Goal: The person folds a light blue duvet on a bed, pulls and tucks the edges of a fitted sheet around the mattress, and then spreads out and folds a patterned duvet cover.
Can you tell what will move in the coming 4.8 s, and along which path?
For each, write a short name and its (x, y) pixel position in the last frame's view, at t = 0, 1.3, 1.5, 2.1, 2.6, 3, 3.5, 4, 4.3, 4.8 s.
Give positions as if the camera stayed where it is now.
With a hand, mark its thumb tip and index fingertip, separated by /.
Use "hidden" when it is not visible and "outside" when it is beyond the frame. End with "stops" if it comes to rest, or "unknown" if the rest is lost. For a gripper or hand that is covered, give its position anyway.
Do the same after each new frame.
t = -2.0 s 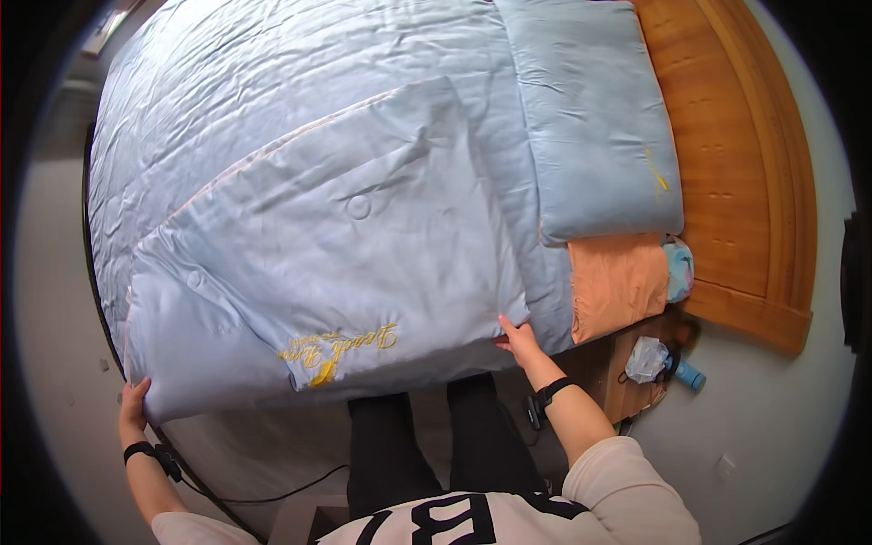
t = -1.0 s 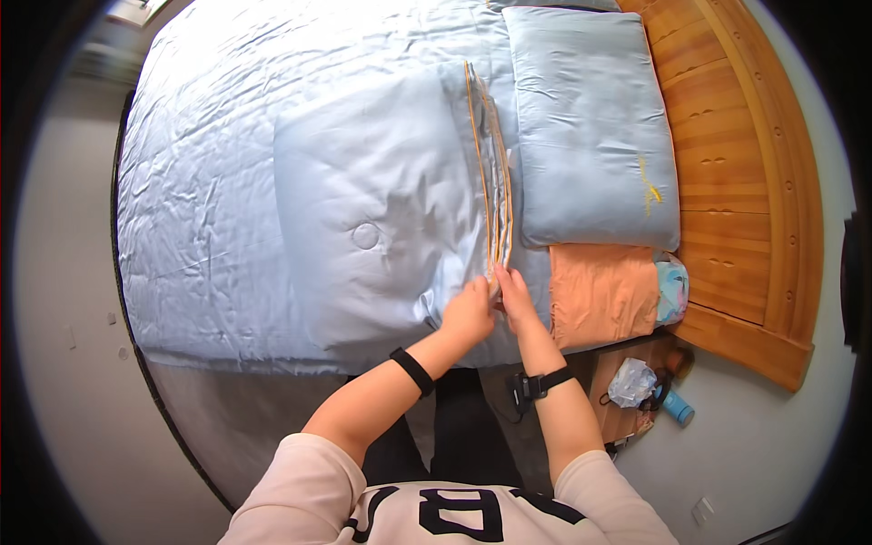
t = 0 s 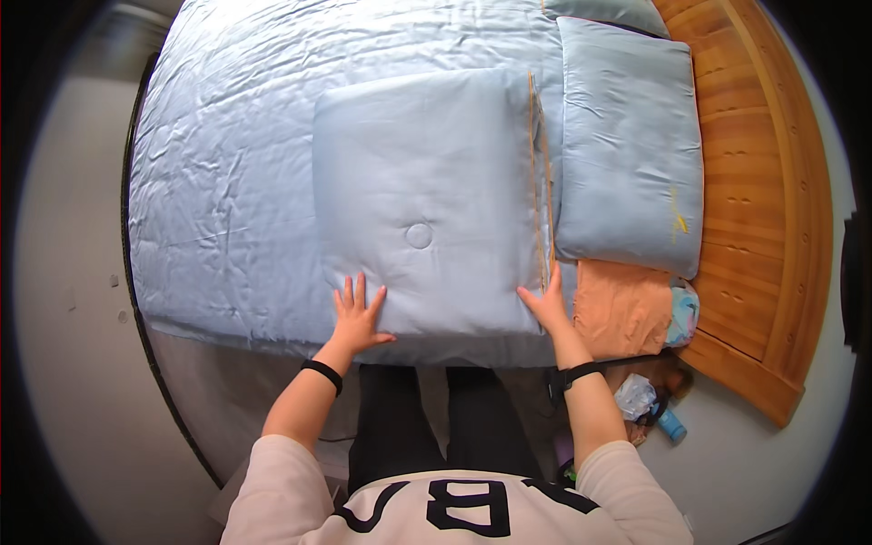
light blue duvet: (431, 204) (399, 206) (427, 202) (417, 207) (421, 204) (431, 194) (623, 146) (633, 159) stops
left hand: (387, 327)/(375, 283) (350, 348)/(369, 323) (384, 343)/(403, 320) (334, 245)/(326, 238) (334, 249)/(324, 244) (329, 250)/(329, 243) (498, 187)/(501, 144) (559, 244)/(535, 228) (563, 252)/(547, 235) (412, 329)/(413, 327)
right hand: (522, 290)/(560, 262) (497, 138)/(504, 137) (544, 137)/(553, 133) (514, 250)/(533, 249) (499, 242)/(520, 232) (498, 243)/(495, 236) (737, 234)/(724, 198) (693, 258)/(705, 256) (671, 247)/(684, 226) (629, 318)/(636, 315)

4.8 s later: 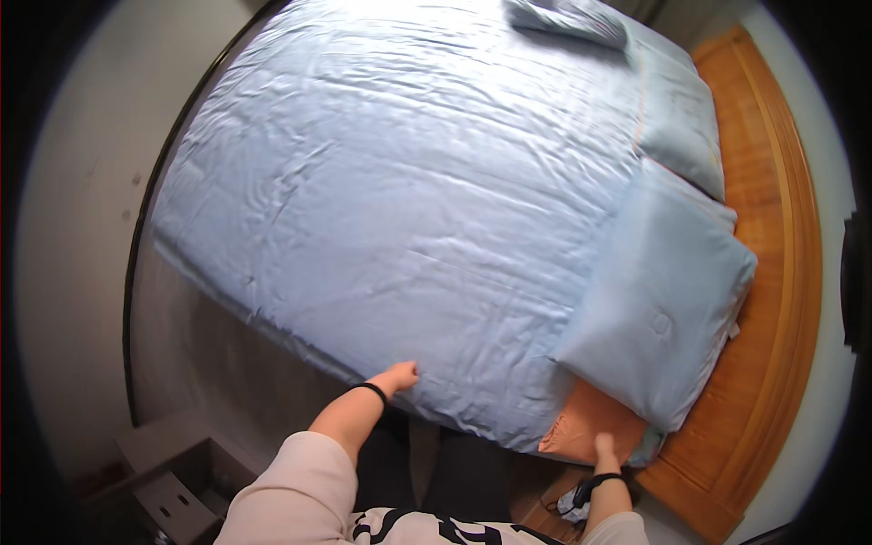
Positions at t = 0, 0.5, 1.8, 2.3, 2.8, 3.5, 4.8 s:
light blue fitted sheet: (409, 191) (409, 191) (409, 191) (288, 212) (290, 240) (281, 234) (254, 147)
left hand: (415, 377)/(415, 375) (259, 445)/(261, 443) (167, 321)/(168, 322) (191, 271)/(208, 279) (189, 277)/(195, 274) (178, 279)/(182, 281) (144, 288)/(146, 289)
right hand: (605, 431)/(611, 430) (439, 388)/(440, 391) (242, 324)/(247, 326) (276, 330)/(279, 321) (277, 332)/(281, 324) (282, 360)/(286, 361) (162, 273)/(166, 273)

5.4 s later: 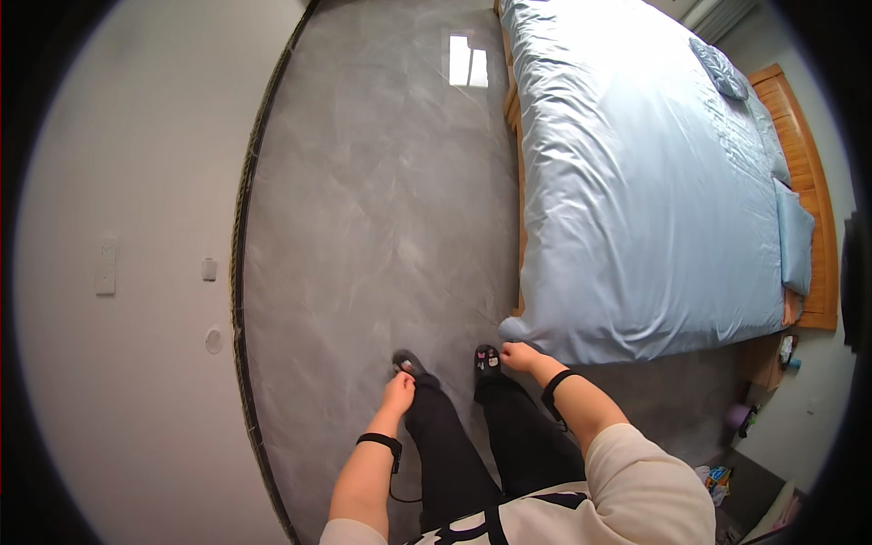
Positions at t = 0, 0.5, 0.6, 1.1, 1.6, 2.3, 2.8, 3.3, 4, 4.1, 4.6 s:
light blue fitted sheet: (647, 184) (647, 184) (647, 184) (647, 184) (611, 186) (654, 163) (645, 167) (646, 175) (639, 176) stops
left hand: (411, 380)/(411, 380) (377, 298)/(379, 301) (399, 272)/(400, 275) (487, 170)/(481, 181) (525, 147)/(530, 159) (505, 124)/(501, 132) (497, 124)/(492, 128) (489, 127)/(484, 132) (491, 134)/(476, 139) (494, 137)/(480, 143) (483, 158)/(475, 161)
right hand: (501, 356)/(503, 354) (497, 302)/(499, 304) (499, 307)/(500, 309) (486, 281)/(480, 282) (509, 298)/(508, 289) (514, 324)/(515, 315) (487, 325)/(481, 317) (475, 341)/(480, 335) (423, 387)/(420, 391) (435, 386)/(432, 388) (457, 401)/(450, 400)

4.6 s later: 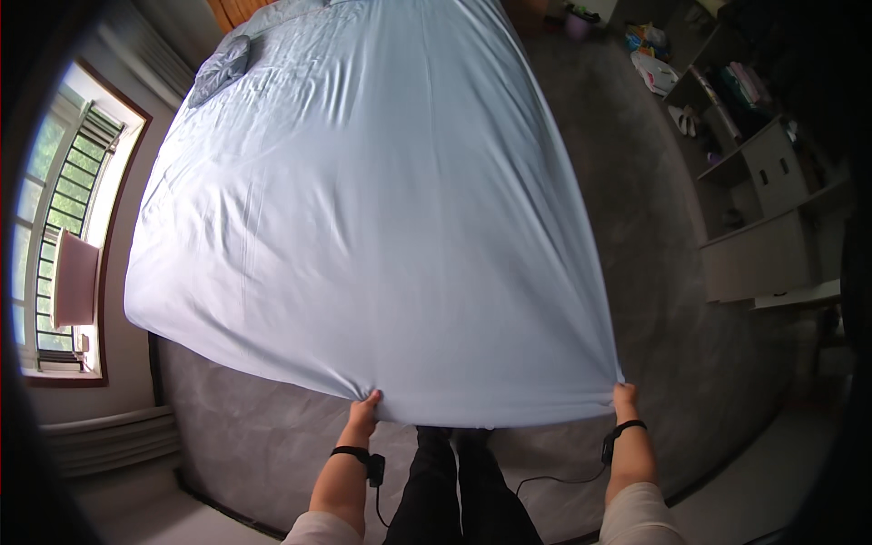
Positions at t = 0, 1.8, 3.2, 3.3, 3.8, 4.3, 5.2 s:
light blue fitted sheet: (381, 204) (275, 232) (249, 207) (249, 207) (260, 202) (268, 203) (266, 222)
left hand: (382, 389)/(382, 390) (230, 386)/(234, 386) (186, 331)/(206, 336) (184, 332)/(201, 334) (169, 318)/(179, 319) (171, 324)/(174, 328) (188, 354)/(195, 355)
right hand: (619, 384)/(617, 389) (325, 344)/(324, 348) (275, 349)/(281, 331) (282, 351)/(286, 335) (296, 338)/(305, 339) (298, 352)/(303, 362) (302, 396)/(304, 401)

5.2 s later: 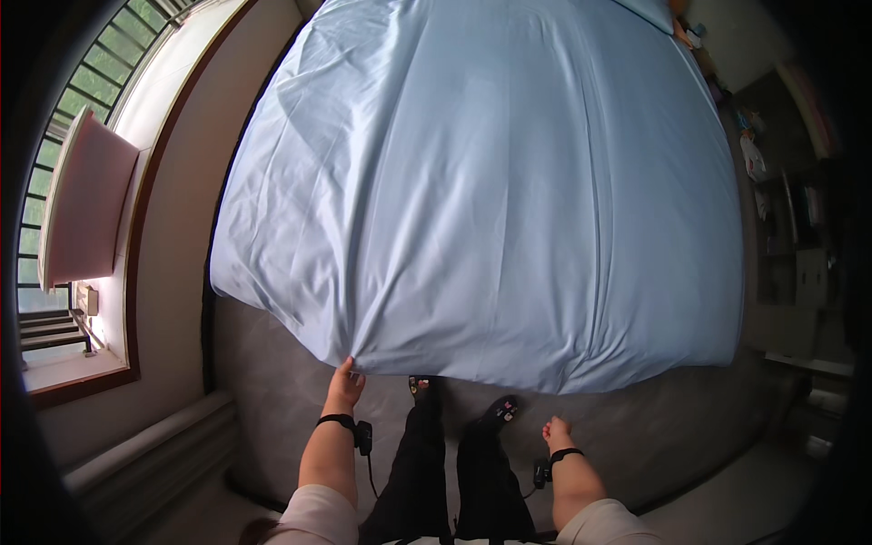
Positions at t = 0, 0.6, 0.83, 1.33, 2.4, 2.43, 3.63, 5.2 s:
light blue fitted sheet: (490, 184) (472, 145) (472, 145) (389, 105) (377, 116) (375, 117) (338, 115) (528, 127)
left hand: (351, 359)/(351, 357) (344, 374)/(341, 373) (285, 345)/(280, 351) (239, 275)/(228, 267) (246, 237)/(250, 239) (247, 236)/(251, 238) (239, 170)/(243, 178) (202, 215)/(203, 220)
right hand: (555, 411)/(553, 416) (333, 320)/(339, 320) (342, 324)/(350, 324) (295, 305)/(304, 307) (217, 257)/(219, 261) (217, 252)/(218, 256) (208, 239)/(209, 236) (213, 196)/(215, 197)

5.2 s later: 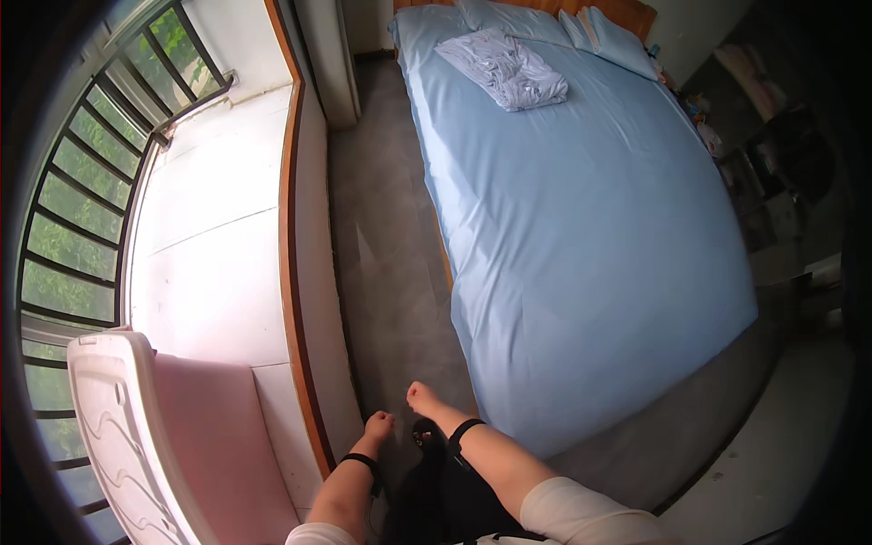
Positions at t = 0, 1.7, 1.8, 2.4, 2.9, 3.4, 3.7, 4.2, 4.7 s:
light blue fitted sheet: (586, 211) (586, 211) (586, 211) (586, 211) (479, 103) (467, 106) (468, 112) (470, 129) (465, 132)
left hand: (393, 413)/(394, 417) (372, 147)/(371, 152) (371, 134)/(371, 144) (393, 112)/(404, 129) (394, 103)/(396, 108) (390, 85)/(392, 92) (387, 88)/(388, 94) (389, 100)/(381, 104) (387, 98)/(380, 106)
right hand: (414, 390)/(416, 390) (396, 153)/(397, 155) (390, 136)/(390, 139) (398, 112)/(396, 115) (389, 107)/(401, 101) (402, 110)/(402, 108) (401, 111)/(402, 111) (413, 162)/(414, 165) (402, 165)/(402, 169)

